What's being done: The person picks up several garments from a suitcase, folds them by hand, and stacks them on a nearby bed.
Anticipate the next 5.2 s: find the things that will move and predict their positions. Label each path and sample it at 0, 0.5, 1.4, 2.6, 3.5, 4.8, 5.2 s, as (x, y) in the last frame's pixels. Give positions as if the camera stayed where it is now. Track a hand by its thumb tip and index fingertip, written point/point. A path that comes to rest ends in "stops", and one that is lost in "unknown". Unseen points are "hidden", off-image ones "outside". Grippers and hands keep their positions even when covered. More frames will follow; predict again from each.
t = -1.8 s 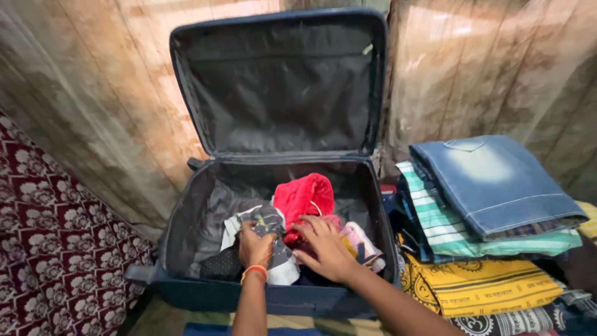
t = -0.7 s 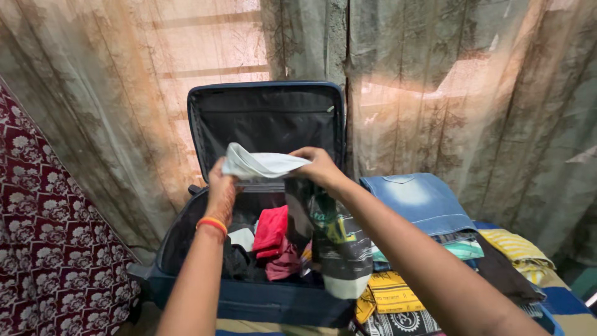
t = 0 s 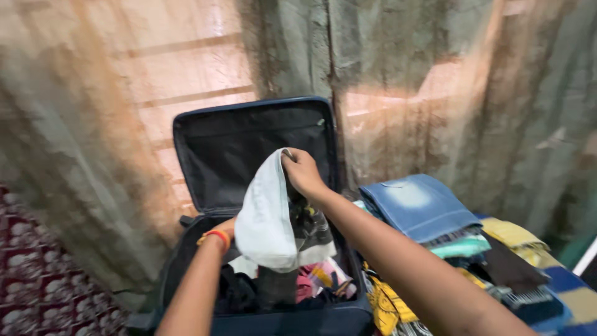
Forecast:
grey and white printed hoodie: (285, 224) (272, 229) (253, 224) (254, 240) (266, 227) (264, 239) (270, 232)
left hand: (255, 211)/(263, 216) (236, 202)/(253, 198) (207, 163)/(207, 163) (210, 167)/(232, 164) (251, 199)/(256, 201) (226, 183)/(232, 185) (232, 206)/(241, 191)
right hand: (283, 154)/(278, 161) (276, 184)/(280, 184) (253, 180)/(244, 184) (258, 199)/(258, 170) (250, 213)/(239, 195) (254, 172)/(259, 172) (264, 166)/(259, 181)

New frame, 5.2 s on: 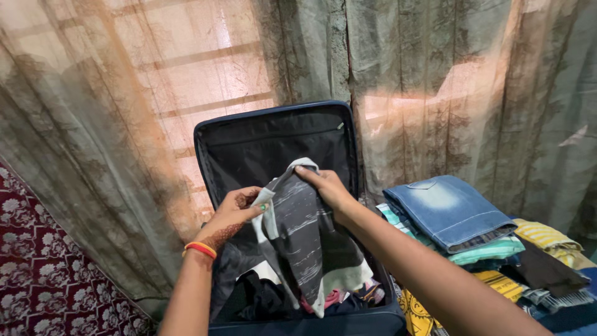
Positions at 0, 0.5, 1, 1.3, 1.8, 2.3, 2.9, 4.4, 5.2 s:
grey and white printed hoodie: (306, 233) (300, 233) (287, 224) (293, 224) (320, 208) (359, 219) (403, 212) (536, 220) (514, 234)
left hand: (268, 208)/(276, 193) (265, 196)/(279, 196) (268, 193)/(273, 197) (259, 186)/(266, 197) (288, 197)/(279, 186) (306, 192)/(315, 192) (373, 199)/(364, 190) (517, 226)/(504, 200) (510, 243)/(494, 226)
right hand: (300, 168)/(294, 183) (295, 158)/(284, 176) (298, 192)/(295, 195) (296, 191)/(305, 173) (316, 182)/(312, 171) (351, 191)/(350, 176) (405, 186)/(395, 191) (525, 217)/(523, 205) (515, 239)/(505, 223)

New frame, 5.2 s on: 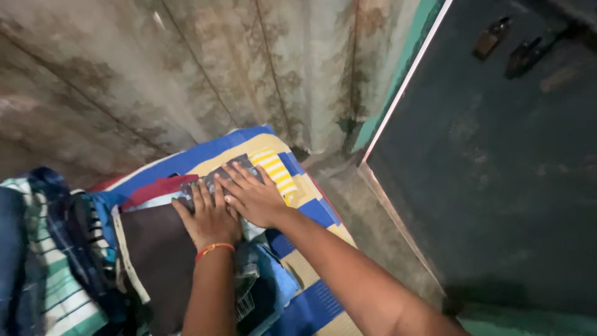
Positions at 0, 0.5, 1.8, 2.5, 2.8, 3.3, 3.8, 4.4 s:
grey and white printed hoodie: (229, 191) (226, 210) (177, 271) stops
pink and yellow knitted garment: outside outside outside outside outside outside outside (29, 318)
left hand: (231, 201)/(214, 177) (203, 194)/(174, 168) outside outside outside outside outside outside
right hand: (228, 200)/(219, 175) (205, 170)/(206, 149) outside outside outside outside outside outside

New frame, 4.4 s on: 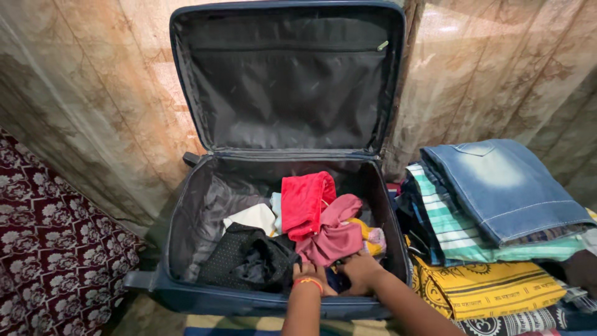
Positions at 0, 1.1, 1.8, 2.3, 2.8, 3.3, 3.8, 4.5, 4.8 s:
cream garment with yellow trim: (251, 217) (246, 219) (254, 208) (254, 135) (300, 182) (278, 180) (297, 200) (351, 186) (373, 218)
navy blue garment: (336, 278) (333, 264) stops
left hand: (336, 294)/(317, 255) (258, 224)/(243, 232) (254, 211)/(245, 211) (217, 88)/(236, 90) (248, 98)/(232, 88) outside outside/(204, 19) (357, 94)/(338, 34) (326, 54)/(318, 35)
right hand: (344, 294)/(338, 267) (267, 220)/(265, 199) (261, 213)/(269, 209) (277, 124)/(273, 134) (314, 73)/(311, 92) (326, 105)/(356, 60) (365, 72)/(355, 55) (375, 31)/(369, 20) (343, 8)/(295, 17)

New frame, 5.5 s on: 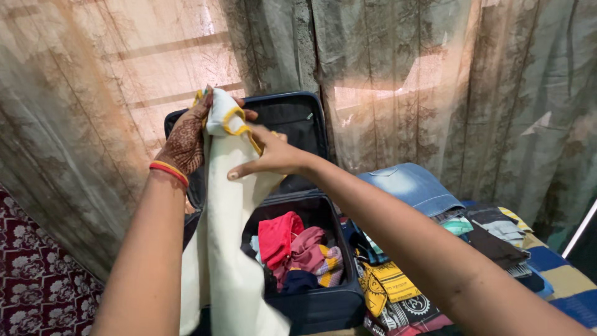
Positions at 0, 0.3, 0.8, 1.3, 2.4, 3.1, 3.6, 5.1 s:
cream garment with yellow trim: (229, 219) (236, 220) (245, 207) (252, 190) (258, 210) (265, 200) (253, 184) (247, 198)
left hand: (206, 89)/(228, 96) (180, 107)/(189, 109) (153, 119)/(161, 125) (190, 97)/(204, 84) (257, 165)/(260, 170) (223, 135)/(232, 129) (198, 121)/(220, 116) (204, 136)/(214, 124)
right hand: (237, 177)/(232, 131) (275, 179)/(273, 157) (244, 108)/(244, 107) (220, 100)/(229, 83) (249, 127)/(252, 134) (245, 151)/(275, 112) (283, 89)/(265, 88) (235, 166)/(238, 165)

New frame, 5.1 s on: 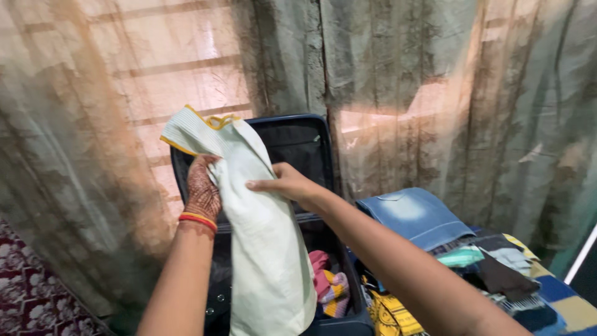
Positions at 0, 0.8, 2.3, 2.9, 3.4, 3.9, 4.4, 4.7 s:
cream garment with yellow trim: (257, 219) (283, 226) (314, 185) (405, 202) (394, 209) (407, 206) (471, 195) (480, 214)
left hand: (214, 155)/(224, 144) (243, 180)/(231, 195) (312, 180)/(293, 139) (405, 199)/(388, 182) (387, 206)/(363, 207) (392, 197)/(384, 194) (453, 184)/(442, 178) (451, 204)/(445, 201)
right hand: (248, 187)/(249, 186) (271, 179)/(276, 173) (324, 177)/(322, 162) (418, 194)/(409, 191) (409, 201)/(414, 193) (418, 199)/(412, 203) (488, 183)/(473, 191) (501, 202)/(492, 207)

